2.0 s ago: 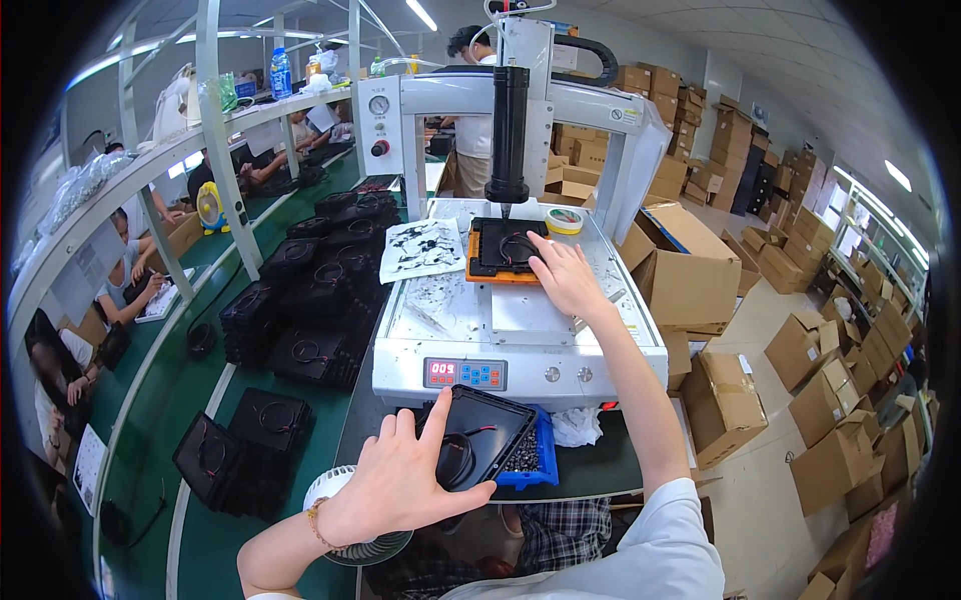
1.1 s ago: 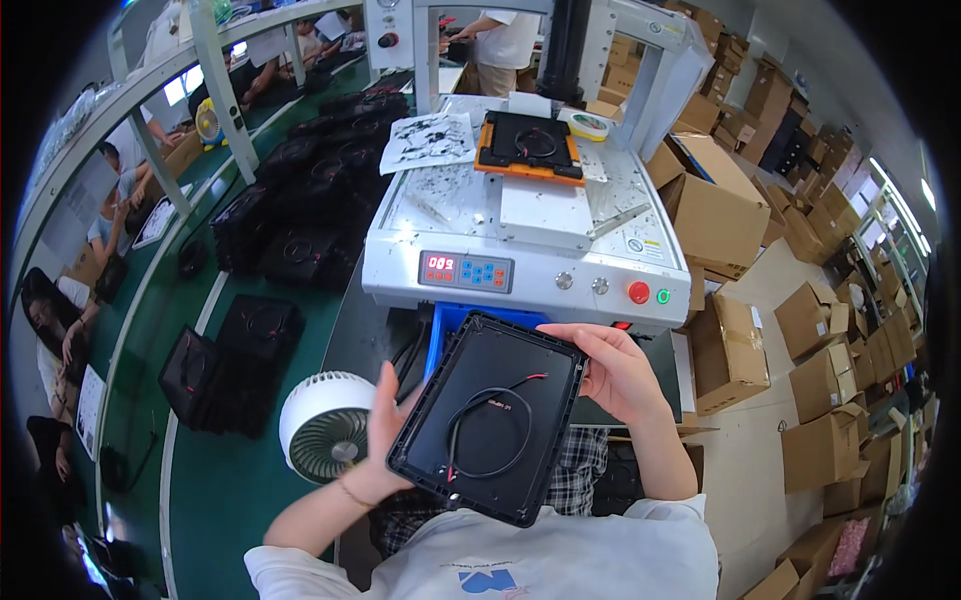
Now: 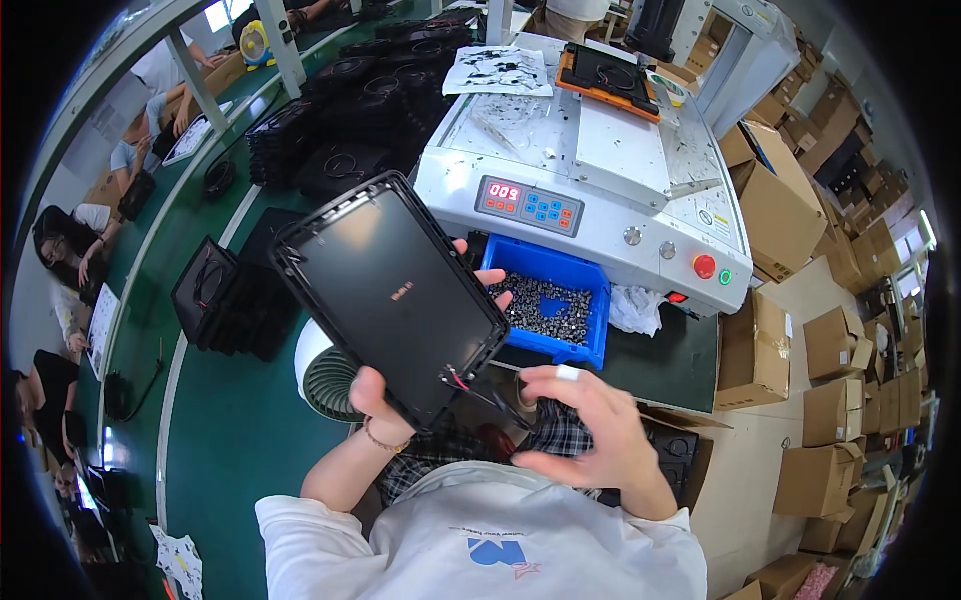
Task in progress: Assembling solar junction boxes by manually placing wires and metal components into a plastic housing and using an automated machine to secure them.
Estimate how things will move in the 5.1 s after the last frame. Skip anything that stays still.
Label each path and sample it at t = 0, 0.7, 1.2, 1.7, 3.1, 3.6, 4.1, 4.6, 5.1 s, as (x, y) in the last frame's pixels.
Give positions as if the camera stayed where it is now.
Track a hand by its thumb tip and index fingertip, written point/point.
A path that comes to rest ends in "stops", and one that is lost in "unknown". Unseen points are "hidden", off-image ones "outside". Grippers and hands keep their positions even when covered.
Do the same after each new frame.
black plastic housing with cable: (392, 297) (412, 323) (412, 330) (356, 343) (227, 557) (227, 557) (227, 557) hidden hidden
black plastic housing with cable: (342, 169) (342, 169) (342, 169) (342, 169) (338, 167) (318, 162) (371, 209) (436, 253) (475, 287)
small metal nut: hidden hidden hidden hidden hidden hidden hidden (584, 316) (513, 392)
left hand: (345, 376)/(436, 234) (340, 366)/(469, 264) (359, 379)/(477, 275) (275, 366)/(425, 259) (348, 187)/(357, 211) (287, 197)/(305, 195) (325, 245)/(329, 205) (429, 292)/(400, 235) (480, 327)/(451, 269)
right hand: (517, 444)/(536, 400) (492, 408)/(499, 417) (489, 401)/(494, 404) (570, 387)/(500, 386) (675, 354)/(648, 380) (644, 339)/(634, 346) (568, 312)/(567, 305) (589, 318)/(585, 311) (520, 395)/(520, 379)

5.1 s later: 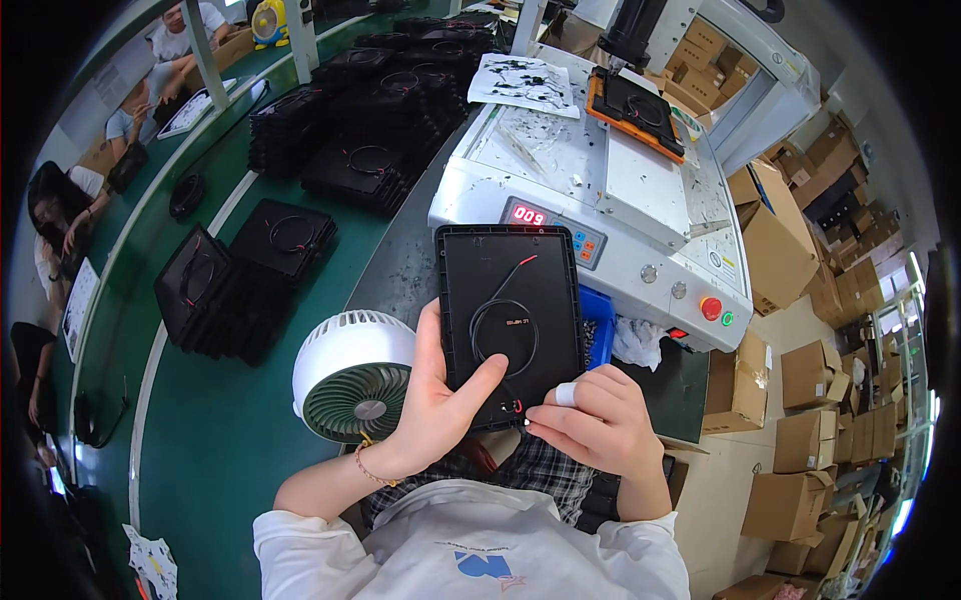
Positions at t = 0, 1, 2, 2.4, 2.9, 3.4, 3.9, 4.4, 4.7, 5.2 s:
black plastic housing with cable: (637, 108) (637, 108) (636, 141) (653, 130) (535, 67) (543, 154) (621, 260) (622, 364) (577, 411) (576, 450)
black plastic housing with cable: (509, 322) (527, 340) (760, 346) (760, 282) (643, 139) (653, 127) stops
left hand: (500, 359)/(472, 294) (527, 388)/(512, 336) (653, 142)/(582, 99) (688, 161)/(615, 83) (583, 89)/(472, 27) (563, 195)/(474, 76) (611, 308)/(552, 150) (599, 431)/(615, 275) (557, 325)/(558, 310) (523, 380)/(597, 420)
right hand: (532, 427)/(537, 413) (527, 423)/(576, 304) (723, 398)/(781, 327) (731, 312)/(782, 262) (589, 133)/(666, 125) (681, 194)/(711, 179) (697, 333)/(732, 319) (687, 353)/(655, 321) (674, 376)/(644, 347) (618, 432)/(617, 417)

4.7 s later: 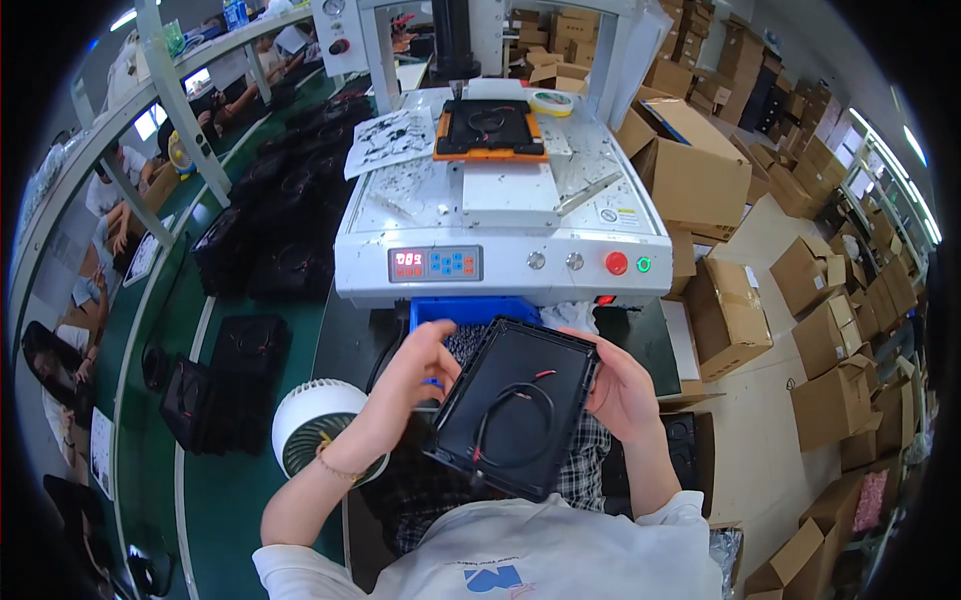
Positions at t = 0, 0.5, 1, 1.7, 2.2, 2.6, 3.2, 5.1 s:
black plastic housing with cable: (510, 408) (513, 441) (461, 399) (358, 376) (372, 388) (372, 391) (373, 397) hidden
left hand: (444, 341)/(461, 327) (451, 397)/(545, 409) (413, 409)/(506, 385) (302, 404)/(406, 325) (325, 431)/(421, 338) (328, 437)/(421, 340) (362, 442)/(418, 351) unknown
right hand: (599, 342)/(562, 327) (560, 414)/(547, 400) (580, 485)/(600, 472) (471, 465)/(467, 453) (466, 454)/(473, 457) (466, 451)/(478, 461) (460, 445)/(467, 445) (507, 440)/(498, 459)

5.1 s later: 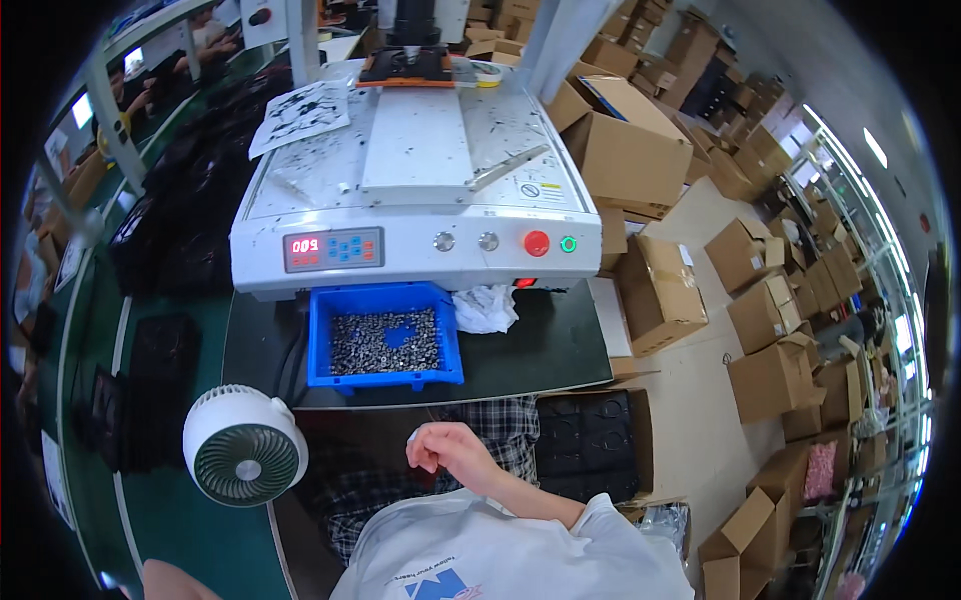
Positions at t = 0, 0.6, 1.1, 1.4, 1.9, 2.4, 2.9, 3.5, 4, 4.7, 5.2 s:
black plastic housing with cable: (184, 270) (184, 270) (184, 270) (184, 270) (204, 257) (191, 247) (150, 314) (248, 324) (304, 339) (313, 342) (335, 349)
small metal nut: hidden hidden hidden hidden hidden hidden hidden (386, 322) (341, 430) (350, 420) (360, 430)
right hand: (425, 437)/(418, 458) (411, 449)/(408, 470) (415, 443)/(408, 460) (431, 440)/(422, 455) (467, 443)/(454, 453) (459, 368)/(455, 359) (402, 328)/(408, 325) (395, 330)/(396, 325) (355, 423)/(340, 424) (369, 416)/(354, 412) (374, 430)/(364, 420)

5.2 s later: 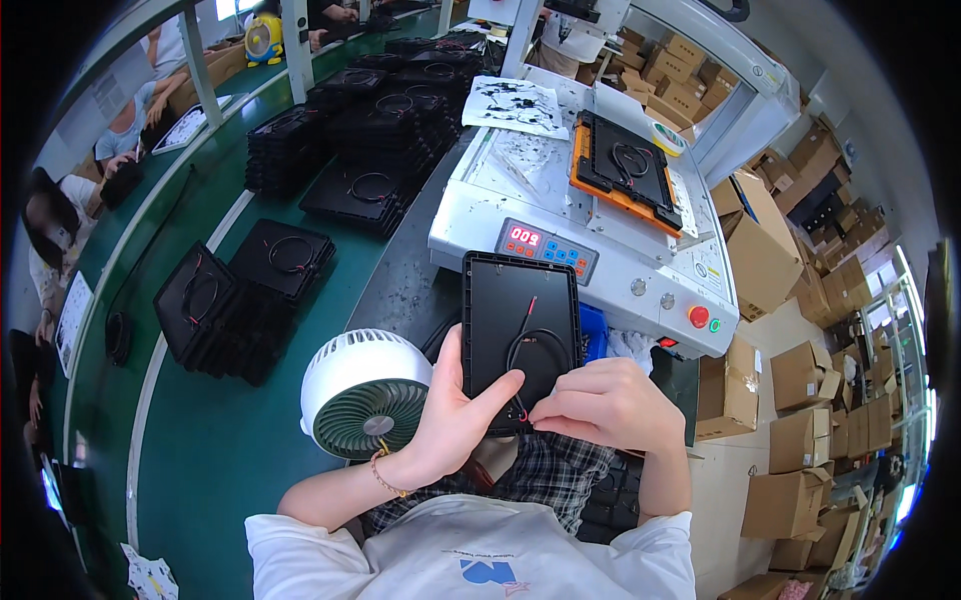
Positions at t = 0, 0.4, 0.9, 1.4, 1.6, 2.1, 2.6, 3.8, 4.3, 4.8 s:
black plastic housing with cable: (628, 163) (628, 163) (628, 163) (628, 163) (628, 163) (628, 163) (622, 161) (493, 112) (513, 166) (518, 203)
black plastic housing with cable: (521, 340) (517, 338) (513, 335) (505, 332) (501, 326) (555, 335) (716, 332) (623, 157) (633, 165) (646, 153)
right hand: (542, 427)/(542, 415) (540, 431)/(540, 419) (541, 437)/(540, 421) (540, 436)/(542, 410) (585, 360)/(584, 308) (561, 423)/(589, 304) (684, 404)/(718, 317) (580, 153)/(659, 143) (631, 138)/(619, 131) (698, 210)/(695, 185)

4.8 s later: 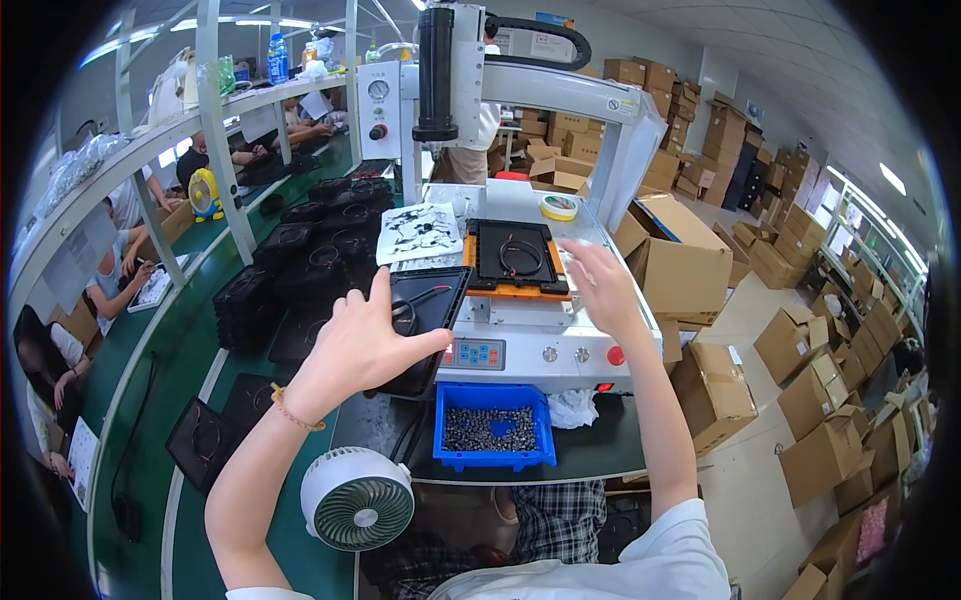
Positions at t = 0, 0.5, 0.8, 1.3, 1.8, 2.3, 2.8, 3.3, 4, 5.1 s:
black plastic housing with cable: (417, 327) (470, 368) (514, 407) (524, 464) (514, 503) (409, 434) (408, 447) (415, 456) (425, 463) outside
left hand: (444, 339)/(373, 273) (491, 391)/(423, 303) (527, 442)/(470, 335) (523, 460)/(480, 395) (457, 455)/(549, 470) (350, 442)/(439, 396) (352, 457)/(439, 399) (364, 469)/(442, 409) (384, 484)/(456, 422) outside
right hand: (578, 269)/(569, 249) (642, 370)/(647, 348) (643, 368)/(646, 353) (599, 411)/(567, 397) (564, 461)/(554, 445) (585, 515)/(594, 501) (497, 516)/(498, 506) (482, 513)/(487, 511) (481, 511)/(481, 506) (569, 449)/(541, 458)

